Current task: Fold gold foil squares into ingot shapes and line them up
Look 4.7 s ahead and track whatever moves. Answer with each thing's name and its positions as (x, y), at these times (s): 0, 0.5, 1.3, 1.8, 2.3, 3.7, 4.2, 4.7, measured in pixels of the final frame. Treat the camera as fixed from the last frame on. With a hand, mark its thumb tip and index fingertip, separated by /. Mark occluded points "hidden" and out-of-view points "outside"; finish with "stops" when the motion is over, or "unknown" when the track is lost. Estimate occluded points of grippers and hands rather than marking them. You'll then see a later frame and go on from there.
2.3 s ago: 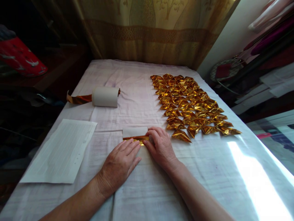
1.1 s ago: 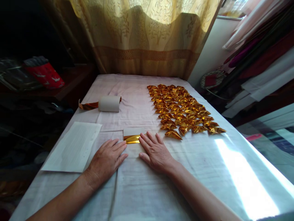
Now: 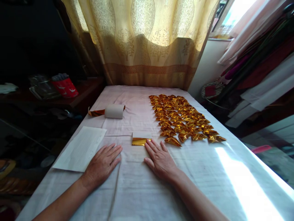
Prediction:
gold foil square with white backing: (142, 139) (140, 141) (141, 143) (140, 142) (139, 142) (140, 143) (140, 142) (136, 145)
left hand: (119, 159)/(123, 149) (121, 156)/(126, 147) (136, 153)/(133, 154) (133, 149)/(132, 151) (133, 149)/(131, 151) (137, 151)/(137, 150) (135, 147)/(136, 148) (129, 151)/(133, 149)
right hand: (143, 158)/(143, 144) (144, 160)/(143, 145) (137, 151)/(136, 152) (139, 149)/(139, 152) (139, 148)/(139, 150) (141, 149)/(140, 150) (150, 147)/(141, 142) (142, 152)/(139, 151)

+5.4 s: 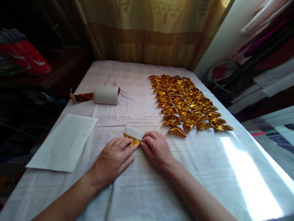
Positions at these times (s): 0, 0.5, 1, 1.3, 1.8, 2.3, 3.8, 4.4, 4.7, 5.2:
gold foil square with white backing: (133, 136) (133, 136) (133, 136) (133, 135) (133, 136) (133, 137) (134, 137) (133, 144) (134, 143) (135, 142)
left hand: (131, 155)/(138, 146) (131, 156)/(138, 145) (133, 156)/(138, 145) (134, 156)/(137, 145) (131, 159)/(135, 149) (131, 159)/(135, 150) (122, 141)/(127, 136) (127, 144)/(128, 141) (128, 144)/(128, 142) (128, 145)/(128, 145)
right hand: (141, 143)/(141, 144) (140, 140)/(143, 144) (142, 141)/(143, 143) (142, 141)/(142, 142) (143, 140)/(142, 141) (142, 140)/(141, 141) (138, 149)/(137, 143) (138, 147)/(138, 143) (140, 144)/(138, 143) (141, 141)/(140, 142)

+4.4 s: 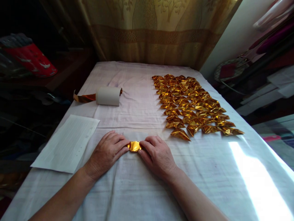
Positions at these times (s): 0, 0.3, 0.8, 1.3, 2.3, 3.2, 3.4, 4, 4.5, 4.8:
gold foil square with white backing: (135, 146) (136, 146) (136, 144) (136, 141) (135, 142) (143, 141) (140, 140) (138, 141) (139, 143) (144, 141)
left hand: (128, 147)/(130, 143) (129, 147)/(130, 144) (129, 147)/(129, 147) (127, 143)/(129, 139) (129, 144)/(132, 140) (146, 156)/(144, 138) (137, 160)/(138, 141) (134, 144)/(132, 139) (133, 144)/(132, 141) (135, 146)/(141, 141)
right hand: (139, 149)/(139, 145) (142, 147)/(140, 145) (143, 143)/(142, 144) (143, 140)/(144, 140) (136, 151)/(136, 135) (142, 152)/(142, 135) (141, 152)/(143, 135) unknown

